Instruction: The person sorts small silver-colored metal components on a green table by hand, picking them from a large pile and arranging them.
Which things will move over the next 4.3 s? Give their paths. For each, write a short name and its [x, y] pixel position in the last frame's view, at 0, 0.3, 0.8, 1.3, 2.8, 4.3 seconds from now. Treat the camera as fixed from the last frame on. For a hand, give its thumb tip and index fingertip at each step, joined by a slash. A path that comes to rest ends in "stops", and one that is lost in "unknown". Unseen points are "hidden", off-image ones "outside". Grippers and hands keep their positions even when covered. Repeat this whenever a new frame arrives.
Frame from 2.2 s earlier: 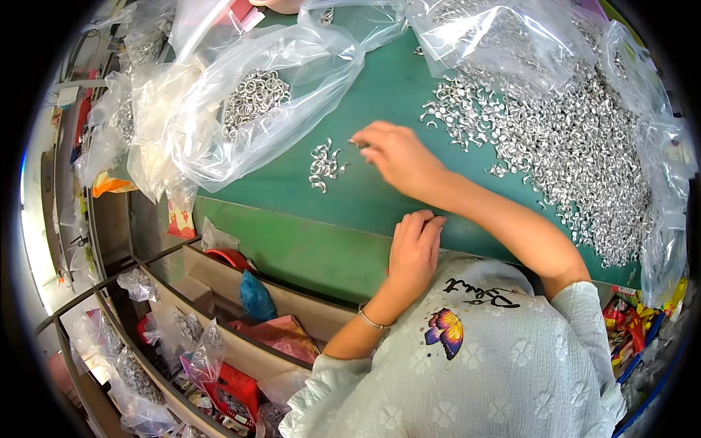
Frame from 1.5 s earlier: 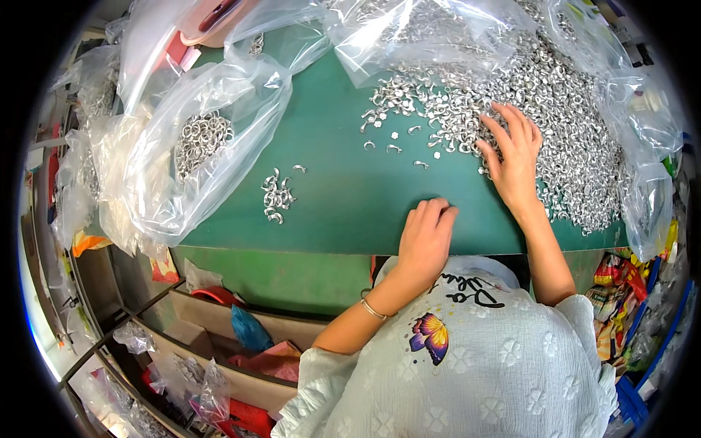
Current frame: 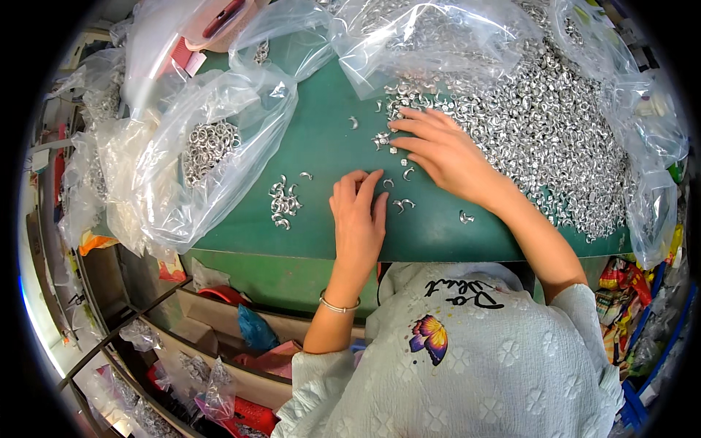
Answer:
few curved silver metal pieces: [399, 193] hidden hidden hidden [377, 205] [355, 205]
left hand: [381, 196]/[380, 177] [404, 198]/[406, 190] [473, 204]/[489, 184] [392, 192]/[391, 173] [390, 209]/[376, 190] [409, 220]/[405, 200]
right hand: [412, 156]/[398, 143] [422, 211]/[418, 187] [631, 270]/[631, 268] [639, 242]/[639, 237] [411, 184]/[407, 165] [435, 180]/[428, 170]

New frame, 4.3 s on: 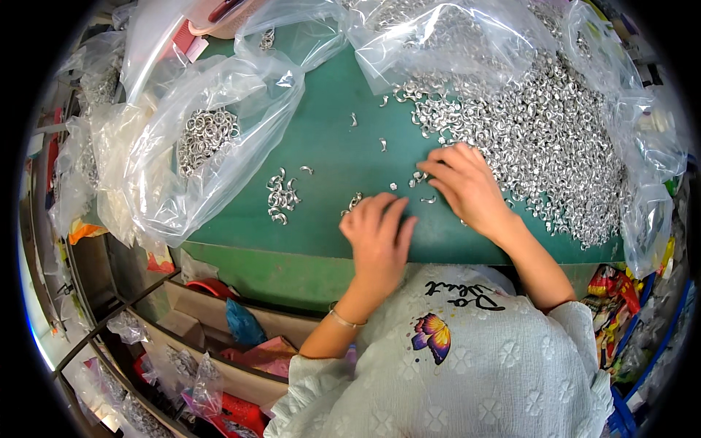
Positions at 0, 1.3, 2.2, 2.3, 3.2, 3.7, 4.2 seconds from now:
few curved silver metal pieces: [354, 204] [305, 204] [301, 200] [301, 200] [301, 200] hidden hidden
left hand: [406, 221]/[403, 200] [344, 205]/[339, 196] [378, 208]/[374, 176] [384, 202]/[379, 174] [363, 191]/[359, 172] [370, 160]/[376, 145] [328, 156]/[336, 130]
right hand: [434, 182]/[428, 171] [420, 157]/[420, 151] [389, 206]/[380, 189] [401, 186]/[392, 169] [391, 187]/[389, 171] [415, 150]/[407, 117] [393, 163]/[377, 132]

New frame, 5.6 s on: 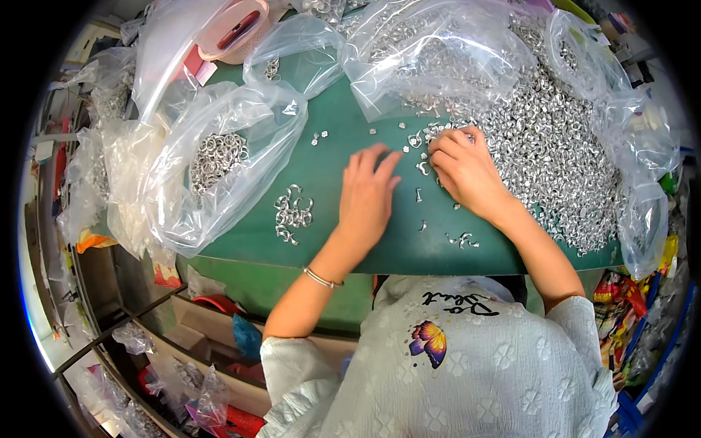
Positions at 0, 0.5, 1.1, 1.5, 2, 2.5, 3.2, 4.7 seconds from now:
curved silver metal piece: hidden hidden hidden [420, 163] [417, 153] [403, 139] [387, 118] [387, 118]
left hand: [395, 180]/[398, 159] [364, 155]/[362, 134] [395, 163]/[398, 143] [414, 173]/[417, 156] [409, 156]/[407, 148] [397, 143]/[395, 135] [413, 215]/[425, 192] [415, 246]/[430, 224]
right hand: [436, 167]/[430, 158] [398, 146]/[393, 134] [428, 141]/[428, 129] [453, 153]/[452, 138] [444, 155]/[442, 140] [440, 151]/[439, 135] [472, 169]/[470, 147] [473, 208]/[465, 194]

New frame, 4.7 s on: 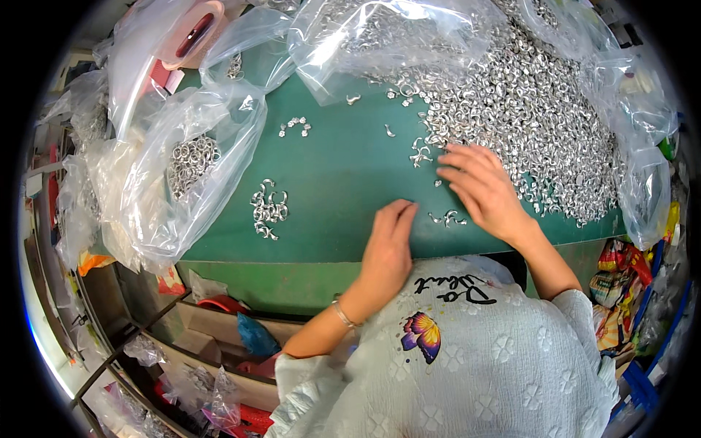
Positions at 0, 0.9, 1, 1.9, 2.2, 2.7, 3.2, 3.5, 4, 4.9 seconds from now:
left hand: [400, 229]/[412, 204] [397, 188]/[402, 166] [384, 152]/[390, 131] [384, 185]/[380, 169] [368, 190]/[366, 184] [357, 167]/[357, 159] [364, 172]/[365, 164] [370, 175]/[371, 165] [355, 175]/[356, 167] [327, 165]/[322, 158]
right hand: [457, 183]/[446, 169] [447, 190]/[447, 179] [435, 165]/[434, 156] [424, 167]/[418, 154] [432, 161]/[421, 148] [414, 164]/[409, 157] [415, 172]/[418, 167] [408, 176]/[412, 166] [454, 180]/[462, 178] [645, 231]/[645, 229]

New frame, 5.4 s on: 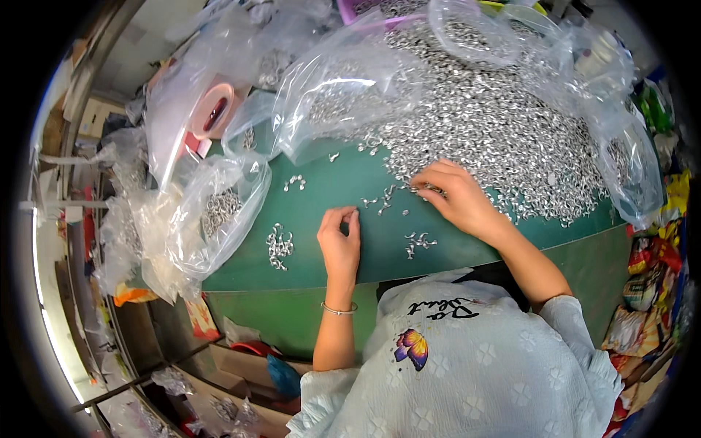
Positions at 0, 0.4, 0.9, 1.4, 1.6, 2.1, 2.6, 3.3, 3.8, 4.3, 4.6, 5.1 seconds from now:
bunch of small silver metal pieces: hidden hidden hidden hidden hidden hidden hidden hidden [391, 153] [390, 153] [377, 161] [359, 183]
left hand: [353, 215]/[351, 209] [347, 216]/[346, 208] [343, 239]/[342, 231] [340, 244]/[340, 237] [350, 226]/[350, 219] [385, 234]/[387, 227] [372, 227]/[374, 221] [372, 230]/[369, 222] [340, 231]/[336, 224] [328, 231]/[320, 213] [370, 186]/[371, 149] [344, 194]/[339, 169]
right hand: [424, 196]/[418, 184] [395, 202]/[388, 192] [384, 216]/[364, 199] [396, 231]/[376, 226] [386, 216]/[367, 207] [405, 192]/[395, 181] [420, 217]/[409, 210] [416, 201]/[405, 175] [405, 161]/[396, 133] [405, 170]/[406, 133] [384, 190]/[380, 154] [400, 209]/[384, 199]

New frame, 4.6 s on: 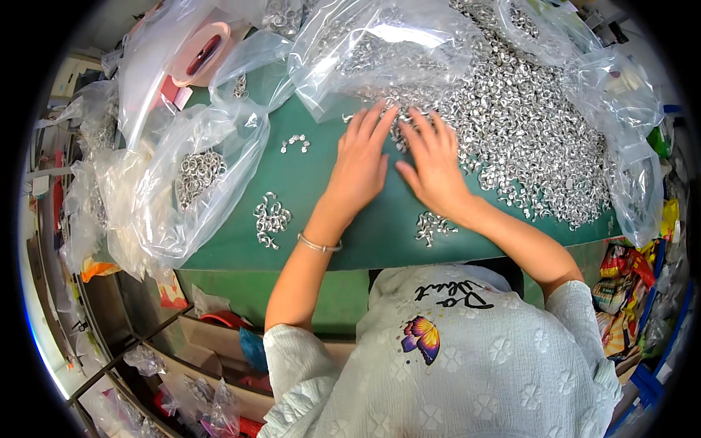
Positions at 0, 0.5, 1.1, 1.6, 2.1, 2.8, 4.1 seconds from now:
bunch of small silver metal pieces: [396, 131] [372, 154] [363, 141] [362, 144] [345, 153] stops
left hand: [384, 158]/[395, 117] [351, 164]/[351, 135] [345, 140]/[342, 123] [347, 158]/[347, 139] [342, 158]/[336, 132] [313, 150]/[312, 132] [334, 176]/[331, 155]
right hand: [398, 165]/[403, 124] [417, 190]/[401, 176] [417, 119]/[415, 109] [400, 141]/[392, 129] [368, 161]/[352, 138] [394, 137]/[380, 123] [405, 150]/[400, 122]

